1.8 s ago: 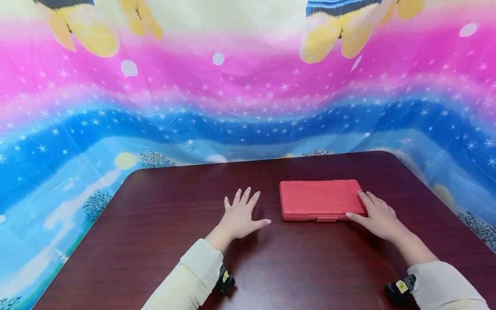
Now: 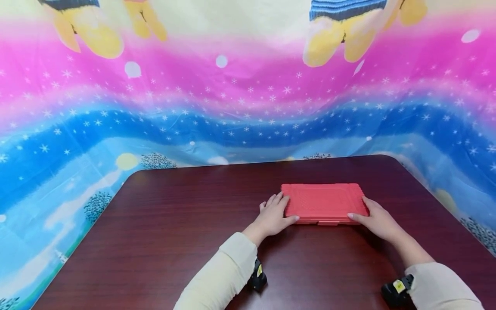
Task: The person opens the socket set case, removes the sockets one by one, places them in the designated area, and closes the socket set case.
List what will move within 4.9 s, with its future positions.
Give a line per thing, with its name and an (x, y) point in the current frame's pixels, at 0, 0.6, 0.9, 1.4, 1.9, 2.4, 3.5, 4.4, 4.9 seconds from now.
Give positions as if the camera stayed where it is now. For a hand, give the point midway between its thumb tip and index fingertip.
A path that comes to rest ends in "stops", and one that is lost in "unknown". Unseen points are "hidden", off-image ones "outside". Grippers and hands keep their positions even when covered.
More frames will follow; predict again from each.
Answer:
red plastic socket set case: (324, 203) (324, 203) (324, 203) (324, 202) (318, 203) (307, 205) (278, 212) (262, 214) (261, 214)
left hand: (296, 207) (299, 204) (299, 204) (298, 205) (292, 206) (280, 208) (250, 216) (233, 219) (231, 219)
right hand: (359, 205) (360, 205) (360, 204) (360, 204) (354, 206) (342, 208) (313, 213) (299, 215) (301, 217)

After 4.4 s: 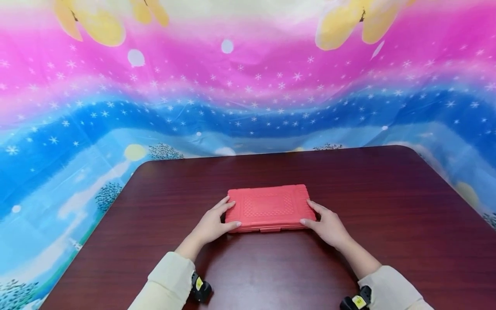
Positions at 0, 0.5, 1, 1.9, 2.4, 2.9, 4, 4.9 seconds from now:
left hand: (240, 213) (238, 213) (238, 213) (239, 207) (239, 207) (238, 207) (238, 205) (238, 202)
right hand: (308, 209) (310, 212) (316, 219) (295, 232) (283, 235) (282, 236) (278, 224) (278, 225)

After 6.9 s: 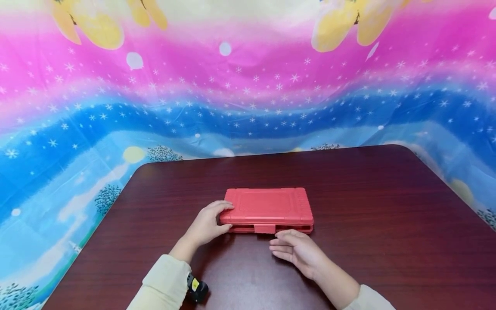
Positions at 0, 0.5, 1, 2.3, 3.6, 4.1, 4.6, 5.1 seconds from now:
red plastic socket set case: (267, 210) (267, 211) (266, 212) (265, 215) (261, 222) stops
left hand: (235, 218) (234, 218) (234, 216) (220, 206) (232, 234) (232, 233) (232, 236) (233, 240)
right hand: (279, 236) (310, 209) (303, 216) (304, 203) (300, 190) (301, 178) (302, 170) (302, 169)

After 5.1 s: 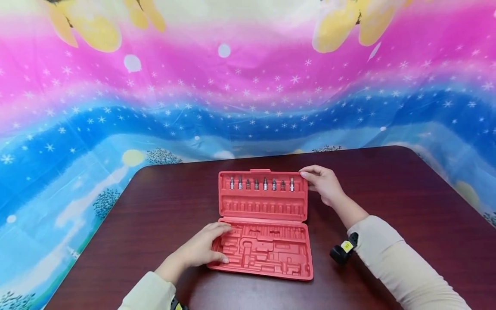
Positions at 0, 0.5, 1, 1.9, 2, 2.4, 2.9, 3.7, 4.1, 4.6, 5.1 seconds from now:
small metal bit socket: (292, 184) (292, 184) (292, 184) (292, 184) (289, 193) (286, 193) (287, 191) (285, 192) (285, 190) (286, 192) (299, 199)
right hand: (304, 172) (304, 181) (304, 190) (290, 189) (290, 189) (288, 187) (286, 187) (286, 191) (288, 185) (292, 186) (306, 189)

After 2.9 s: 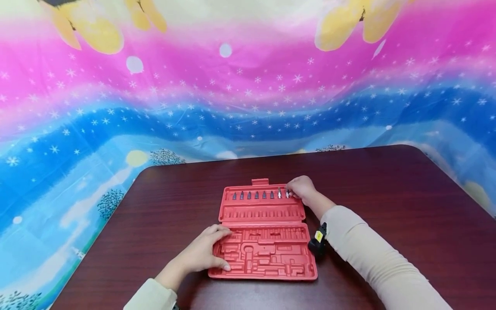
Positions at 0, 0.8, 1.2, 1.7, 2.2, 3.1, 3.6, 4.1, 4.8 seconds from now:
small metal bit socket: (288, 194) (287, 194) (287, 192) (290, 193) (305, 198) (323, 209) stops
right hand: (289, 188) (289, 191) (291, 186) (295, 187) (309, 190) (326, 203) stops

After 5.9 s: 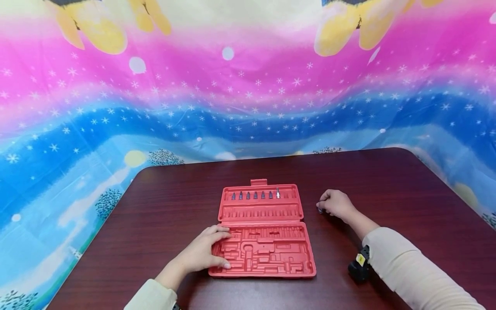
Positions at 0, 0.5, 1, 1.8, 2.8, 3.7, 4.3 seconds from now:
right hand: (322, 204) (320, 200) (307, 196) (289, 194) (279, 191) (280, 193) (281, 188)

